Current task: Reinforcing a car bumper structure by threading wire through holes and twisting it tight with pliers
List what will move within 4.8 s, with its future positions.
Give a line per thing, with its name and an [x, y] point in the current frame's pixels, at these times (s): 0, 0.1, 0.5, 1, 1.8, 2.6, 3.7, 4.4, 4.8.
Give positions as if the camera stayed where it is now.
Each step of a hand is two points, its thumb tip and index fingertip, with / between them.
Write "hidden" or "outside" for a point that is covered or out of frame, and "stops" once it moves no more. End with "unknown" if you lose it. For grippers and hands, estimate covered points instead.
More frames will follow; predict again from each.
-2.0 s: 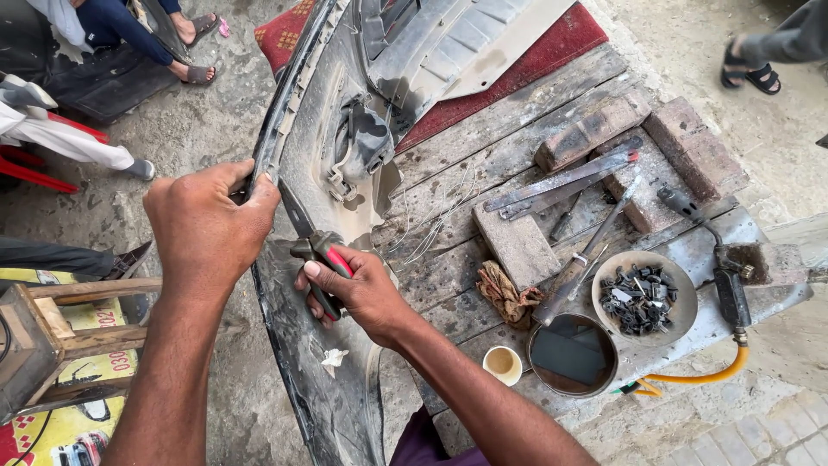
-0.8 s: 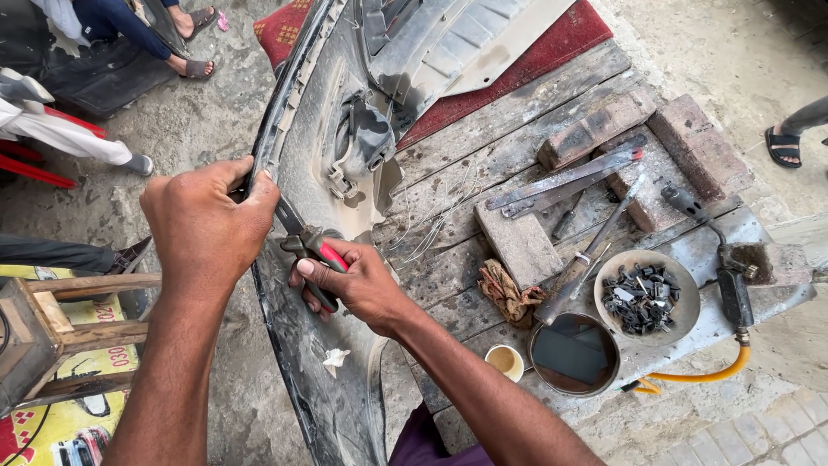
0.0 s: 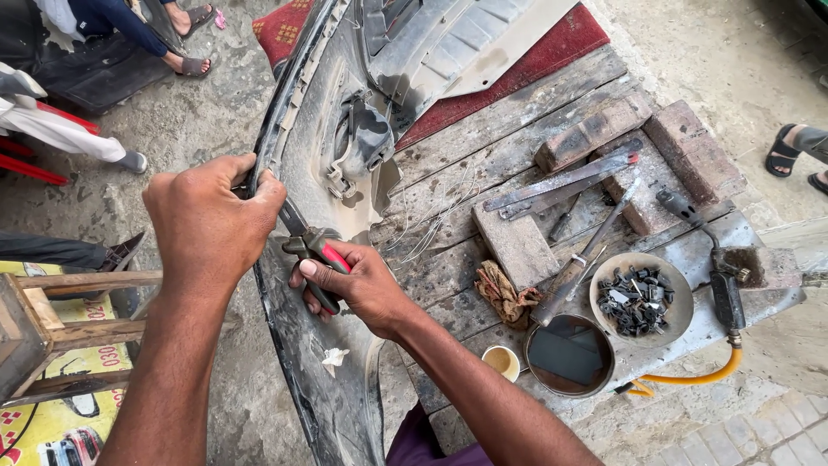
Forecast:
grey plastic car bumper: [331, 126] [330, 125] [329, 126] [328, 124] [330, 125] [310, 142] [298, 145] [291, 124] [303, 122]
red and black handled pliers: [313, 247] [312, 247] [312, 246] [313, 245] [312, 246] [512, 239] [513, 259] stops
left hand: [265, 178]/[252, 158] [265, 176]/[253, 159] [259, 175]/[247, 203] [261, 175]/[248, 204] [261, 176]/[247, 206] [268, 168]/[263, 204] [263, 178]/[260, 178] [263, 179]/[254, 176] [262, 179]/[252, 169]
right hand: [297, 266]/[298, 281] [296, 265]/[298, 283] [296, 266]/[297, 282] [298, 263]/[298, 281] [298, 263]/[299, 281] [515, 254]/[518, 229] [361, 212]/[368, 211] [317, 113]/[285, 164] [316, 119]/[275, 169]

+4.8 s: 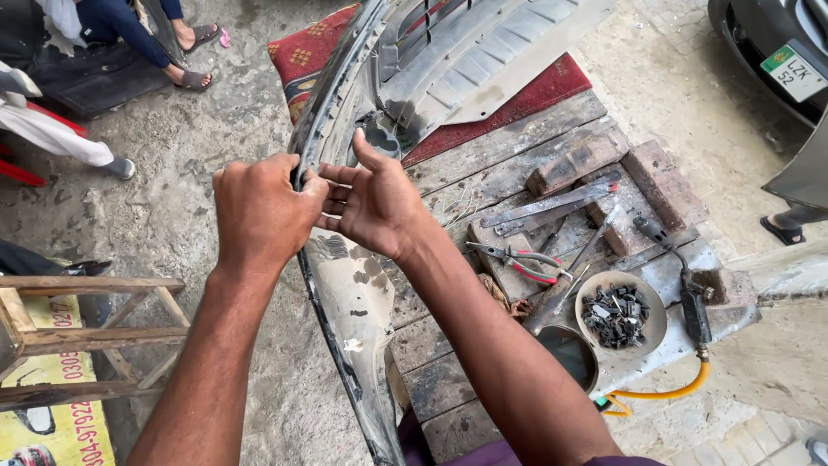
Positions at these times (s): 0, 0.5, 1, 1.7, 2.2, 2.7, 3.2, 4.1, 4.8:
grey plastic car bumper: [347, 129] [351, 119] [346, 129] [346, 135] [346, 137] [337, 144] [336, 140] [333, 102] [339, 96]
left hand: [309, 176]/[298, 167] [306, 176]/[298, 162] [302, 178]/[296, 164] [307, 180]/[295, 164] [308, 178]/[297, 163] [306, 179]/[299, 181] [305, 176]/[297, 189] [308, 177]/[296, 184] [308, 178]/[296, 176]
right hand: [360, 127]/[315, 170] [353, 118]/[305, 172] [359, 119]/[314, 171] [323, 248]/[306, 180] [321, 260]/[296, 187] [497, 320]/[506, 324] [479, 311]/[486, 309] [336, 115]/[320, 161] [341, 112]/[318, 158]

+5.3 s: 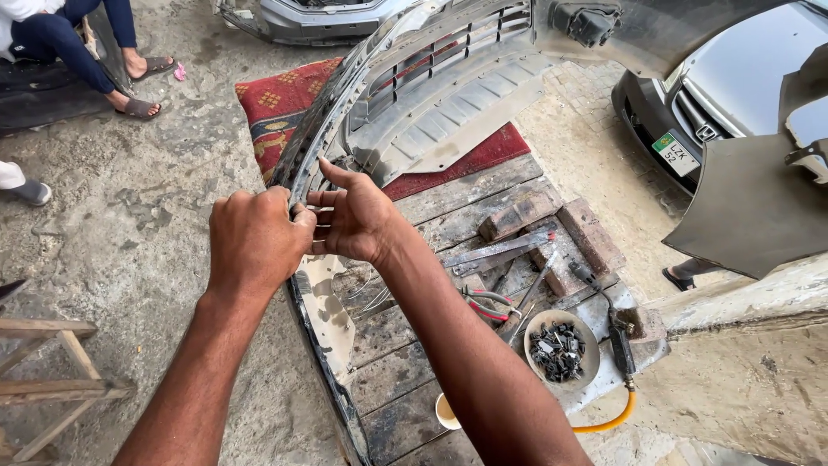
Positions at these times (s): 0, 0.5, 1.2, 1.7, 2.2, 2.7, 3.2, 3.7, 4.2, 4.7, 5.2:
right hand: [325, 161]/[303, 199] [329, 156]/[308, 199] [330, 160]/[311, 193] [316, 160]/[301, 201] [320, 160]/[305, 202] [328, 157]/[309, 193] [317, 163]/[302, 200] [315, 163]/[303, 201] [312, 165]/[301, 203] [329, 157]/[306, 192] [337, 148]/[308, 193]

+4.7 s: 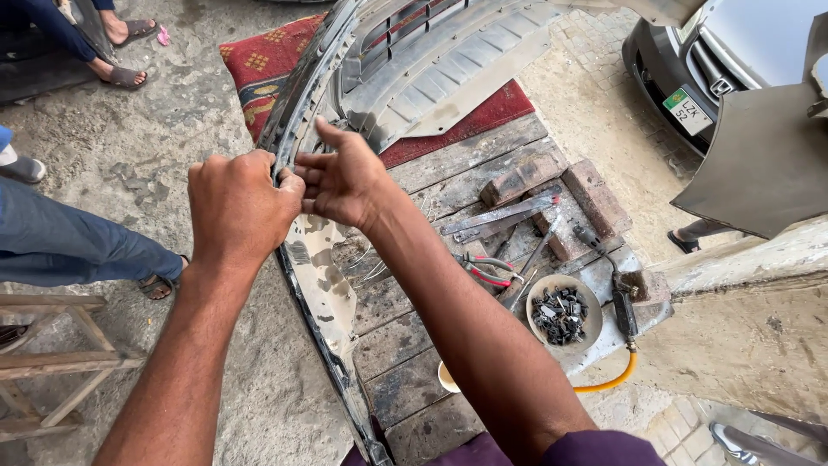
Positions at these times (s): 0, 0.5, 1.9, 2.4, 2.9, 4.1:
grey plastic car bumper: [321, 106] [320, 107] [315, 129] [317, 135] [313, 125] [319, 112]
right hand: [315, 119]/[293, 158] [320, 107]/[295, 159] [320, 171]/[316, 195] [496, 363]/[503, 358] [423, 280]/[431, 281] [312, 121]/[291, 163]

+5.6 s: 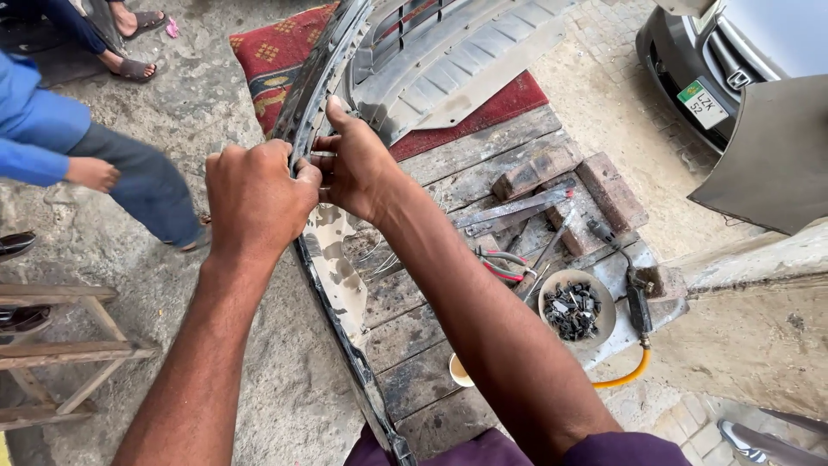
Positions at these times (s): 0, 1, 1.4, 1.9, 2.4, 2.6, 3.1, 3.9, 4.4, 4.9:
grey plastic car bumper: [336, 91] [329, 97] [331, 95] [331, 96] [343, 87] [345, 85] [336, 83] [339, 80] [330, 97] [321, 114]
left hand: [299, 163]/[288, 153] [299, 163]/[290, 156] [301, 165]/[290, 157] [299, 162]/[289, 155] [301, 165]/[290, 157] [303, 167]/[291, 159] [305, 165]/[291, 164] [305, 163]/[294, 172] [302, 161]/[290, 167] [264, 171]/[286, 152]
right hand: [335, 94]/[307, 141] [315, 108]/[295, 161] [319, 107]/[299, 157] [315, 106]/[297, 159] [324, 97]/[309, 145] [330, 95]/[314, 143] [326, 92]/[310, 142] [322, 99]/[313, 145] [324, 123]/[317, 156] [303, 162]/[307, 174]

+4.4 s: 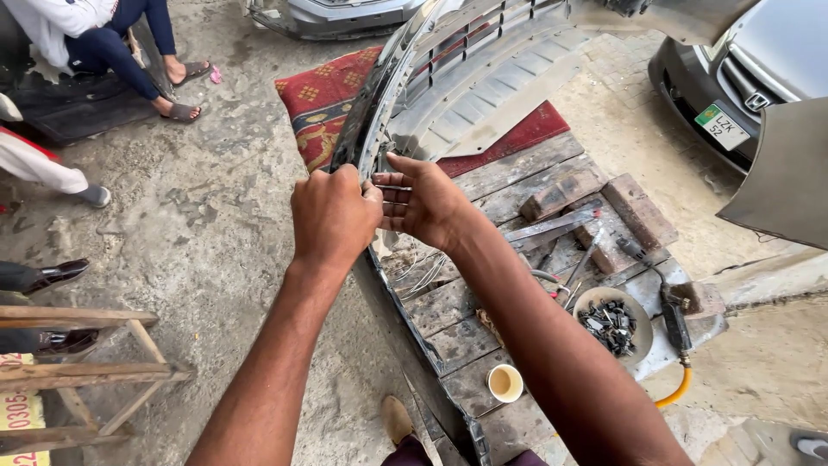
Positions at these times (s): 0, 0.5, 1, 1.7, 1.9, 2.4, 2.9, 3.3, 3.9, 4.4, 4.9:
grey plastic car bumper: [391, 129] [384, 144] [387, 143] [406, 141] [410, 141] [405, 145] [405, 157] [401, 158] [394, 158] [405, 171] [431, 228]
red and black handled pliers: [549, 285] [549, 285] [549, 285] [549, 285] [549, 285] [549, 285] [549, 285] [549, 285] [549, 285] [549, 285] [524, 273]
small dark flat strip: hidden hidden hidden hidden hidden hidden [344, 227] [346, 233] hidden hidden [463, 159]
left hand: [367, 185]/[354, 190] [337, 194]/[354, 178] [337, 197]/[355, 177] [356, 177]/[362, 164] [365, 176]/[364, 163] [349, 189]/[365, 171] [349, 202]/[361, 175] [349, 200]/[356, 175] [342, 201]/[353, 175] [353, 203]/[362, 182] [447, 162]/[455, 149]
right hand: [385, 152]/[376, 180] [366, 186]/[369, 196] [368, 191]/[369, 194] [375, 170]/[370, 167] [373, 172]/[373, 165] [376, 189]/[366, 177] [374, 208]/[372, 207] [373, 207]/[370, 206] [373, 203]/[371, 196] [417, 215]/[409, 209] [534, 289]/[520, 274]

